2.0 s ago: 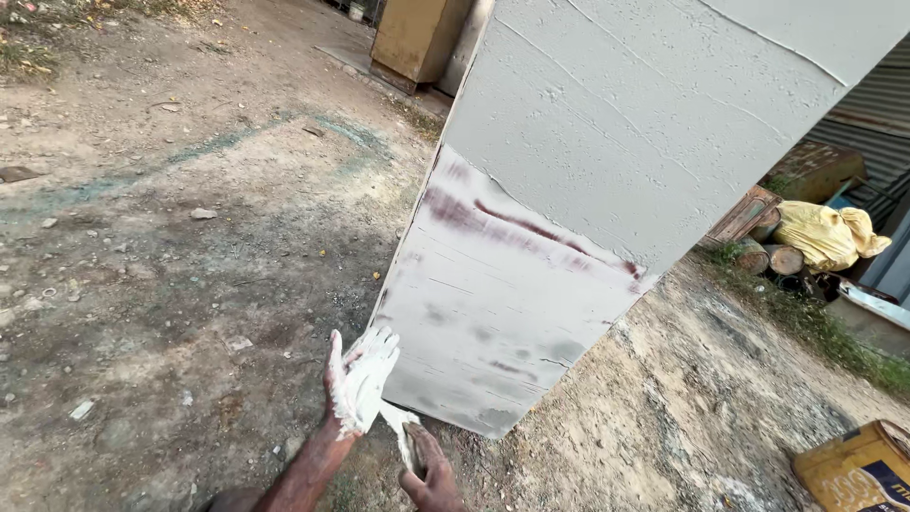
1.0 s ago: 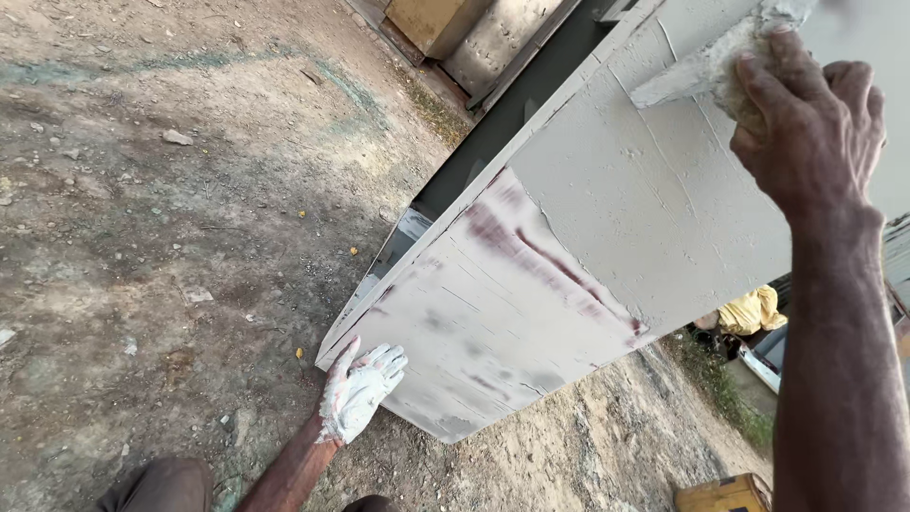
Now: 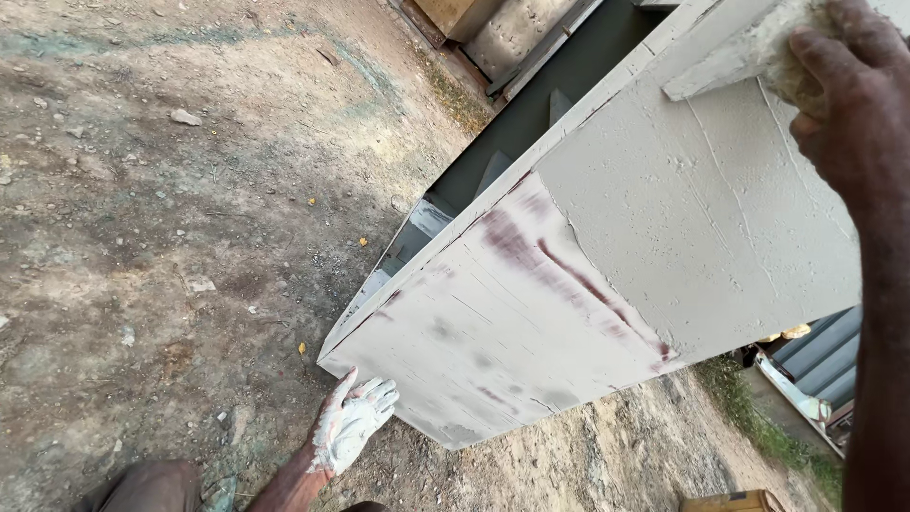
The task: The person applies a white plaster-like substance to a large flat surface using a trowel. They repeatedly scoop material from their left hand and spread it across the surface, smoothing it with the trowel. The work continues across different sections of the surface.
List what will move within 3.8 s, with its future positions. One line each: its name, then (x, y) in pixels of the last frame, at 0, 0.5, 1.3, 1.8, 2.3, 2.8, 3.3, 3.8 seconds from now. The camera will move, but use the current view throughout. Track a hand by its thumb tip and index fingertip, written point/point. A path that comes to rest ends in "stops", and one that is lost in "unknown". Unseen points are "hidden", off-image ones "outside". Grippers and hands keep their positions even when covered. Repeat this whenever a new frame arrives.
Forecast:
T-shaped metal putty trowel: (779, 60) (861, 205) (479, 398) (383, 459) (456, 443) (565, 220) (548, 212) (618, 299)
left hand: (352, 360)/(386, 375) (370, 364)/(395, 381) (441, 322)/(498, 351) (344, 331)/(363, 347) (332, 334)/(348, 355) (312, 404)/(340, 418) (328, 431)/(346, 450) (336, 435)/(349, 457)
right hand: (807, 103)/(811, 42) (863, 244)/(864, 200) (490, 450)/(498, 396) (376, 499)/(394, 439) (464, 475)/(454, 426) (591, 249)/(578, 204) (571, 247)/(568, 203) (631, 346)/(627, 310)

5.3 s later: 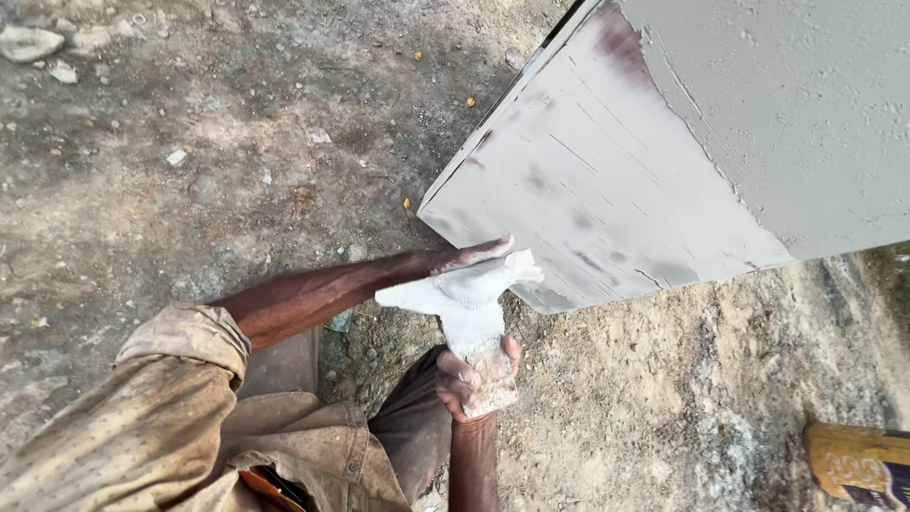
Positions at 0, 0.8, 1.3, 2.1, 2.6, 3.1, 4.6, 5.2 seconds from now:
T-shaped metal putty trowel: (472, 316) (680, 56) (678, 114) (762, 299) (535, 302) (477, 277) outside (632, 324)
left hand: (499, 238)/(524, 264) (417, 263)/(443, 279) (431, 292)/(448, 311) (429, 297)/(445, 306) (540, 220)/(564, 256) (391, 163)/(451, 166) (412, 186)/(457, 193) (404, 176)/(463, 191)
right hand: (514, 340)/(465, 320) (697, 131)/(685, 69) (695, 179)/(684, 127) (737, 318)/(743, 291) (527, 344)/(568, 298) (470, 313)/(490, 275) outside (646, 356)/(632, 313)

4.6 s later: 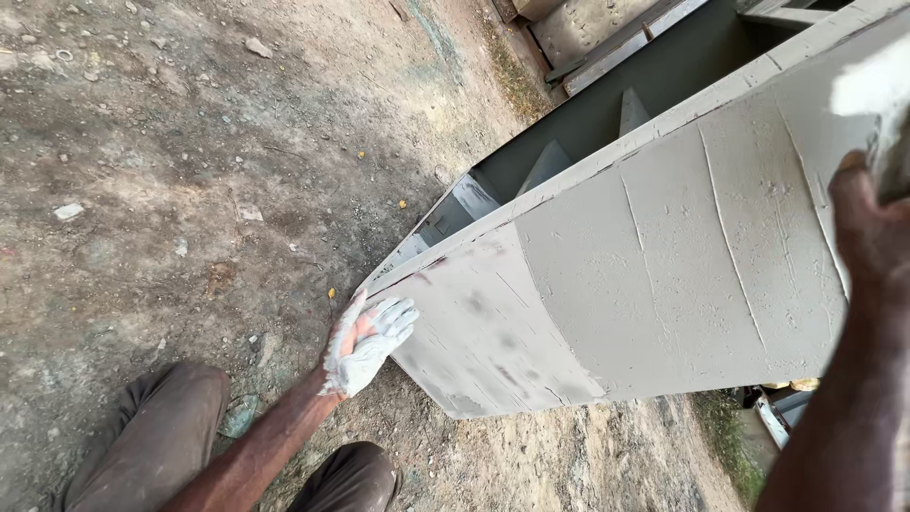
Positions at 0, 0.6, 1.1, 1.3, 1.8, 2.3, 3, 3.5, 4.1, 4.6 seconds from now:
T-shaped metal putty trowel: (884, 107) (541, 439) (783, 152) (774, 137) (757, 171) (823, 348) (440, 378) (422, 401) (360, 435) (336, 468)
left hand: (359, 291)/(396, 300) (352, 281)/(403, 299) (336, 311)/(378, 322) (332, 317)/(373, 326) (345, 336)/(381, 351) (352, 344)/(377, 364) (420, 306)/(471, 336) (303, 276)/(351, 286) (352, 334)/(376, 360) (384, 403)/(398, 368)
right hand: (818, 151)/(905, 99) (553, 471)/(541, 428) (777, 221)/(779, 156) (767, 218)/(773, 148) (764, 248)/(773, 187) (821, 405)/(820, 350) (424, 436)/(456, 383) (415, 415)/(417, 383) (369, 459)/(359, 433) (363, 496)/(328, 454)

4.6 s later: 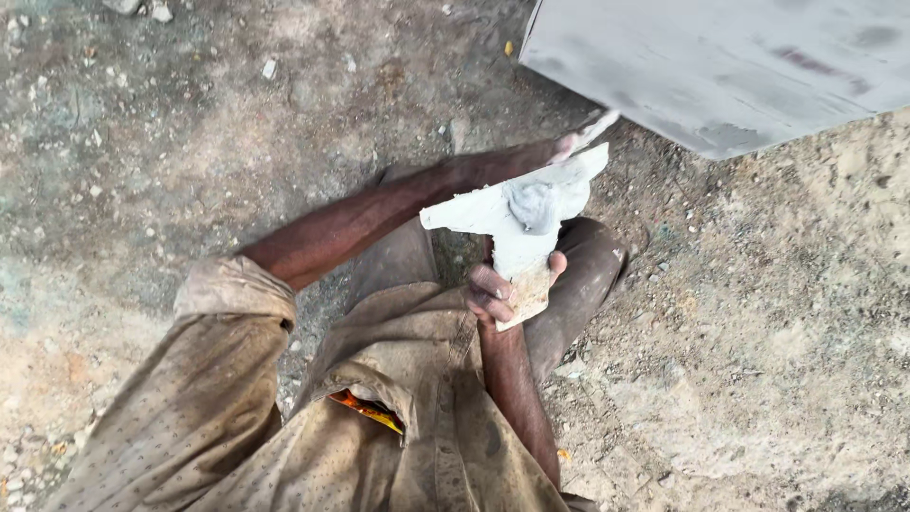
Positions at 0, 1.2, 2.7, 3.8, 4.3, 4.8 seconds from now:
T-shaped metal putty trowel: (523, 235) (614, 156) outside (618, 156) (759, 80) hidden
left hand: (569, 157)/(599, 108) (456, 75)/(510, 95) (496, 189)/(517, 199) (622, 15)/(689, 55) outside (463, 89)/(521, 78)
right hand: (564, 259)/(507, 223) (650, 189)/(590, 157) outside (592, 221)/(642, 147) (718, 140)/(789, 64) unknown

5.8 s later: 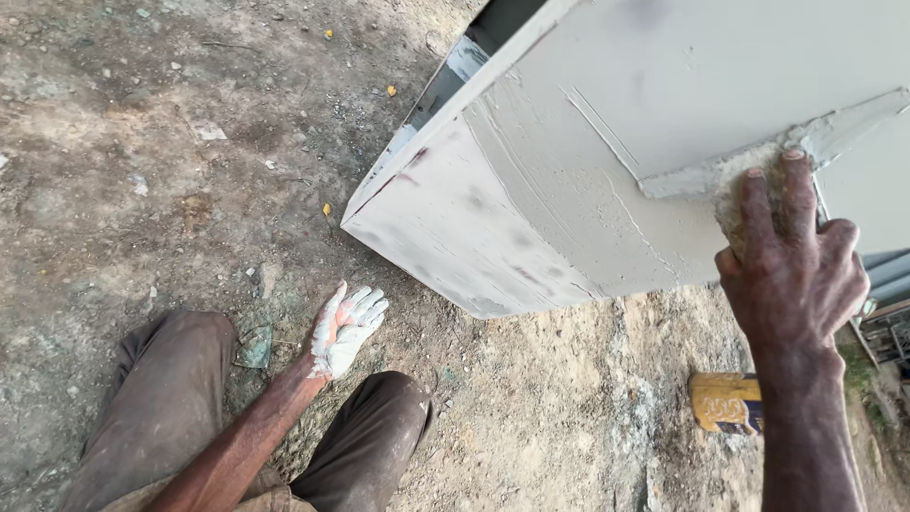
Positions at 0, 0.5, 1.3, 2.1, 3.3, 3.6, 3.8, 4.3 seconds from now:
T-shaped metal putty trowel: (761, 174) (726, 338) (384, 347) (512, 190) (536, 212) (570, 264) (596, 292) (563, 321)
left hand: (340, 276)/(372, 283) (468, 265)/(490, 286) (330, 241)/(394, 272) (271, 297)/(308, 295) (289, 359)/(312, 361) (292, 358)/(311, 356) (283, 350)/(304, 347) (382, 315)/(390, 318)
right hand: (741, 249)/(759, 178) (706, 380)/(735, 335) (392, 379)/(401, 341) (511, 248)/(523, 196) (553, 251)/(537, 223) (573, 293)/(568, 272) (595, 318)/(591, 295) (549, 340)/(565, 308)

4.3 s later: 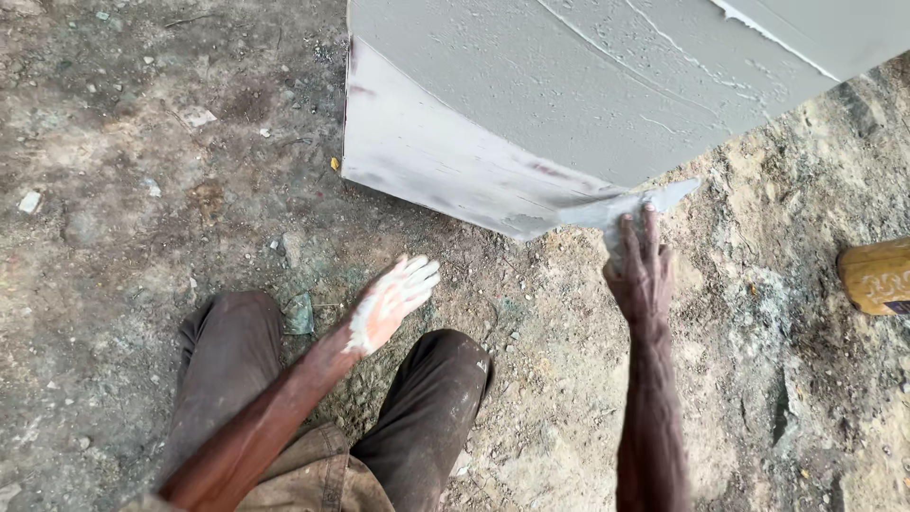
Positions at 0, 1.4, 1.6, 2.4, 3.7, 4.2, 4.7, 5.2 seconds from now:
T-shaped metal putty trowel: (628, 218) (545, 258) (584, 57) outside (408, 286) (404, 300) (389, 314) (482, 50)
left hand: (401, 257)/(422, 259) (240, 214)/(323, 202) (262, 234)/(329, 224) (267, 258)/(329, 245) (355, 211)/(413, 232) (293, 206)/(380, 224) (319, 259)/(366, 249) (336, 291)/(375, 286)
right hand: (616, 245)/(627, 202) (549, 281)/(540, 241) (572, 145)/(601, 70) outside (416, 345)/(426, 281) (409, 322)/(413, 288) (432, 332)/(381, 323) (544, 93)/(492, 60)

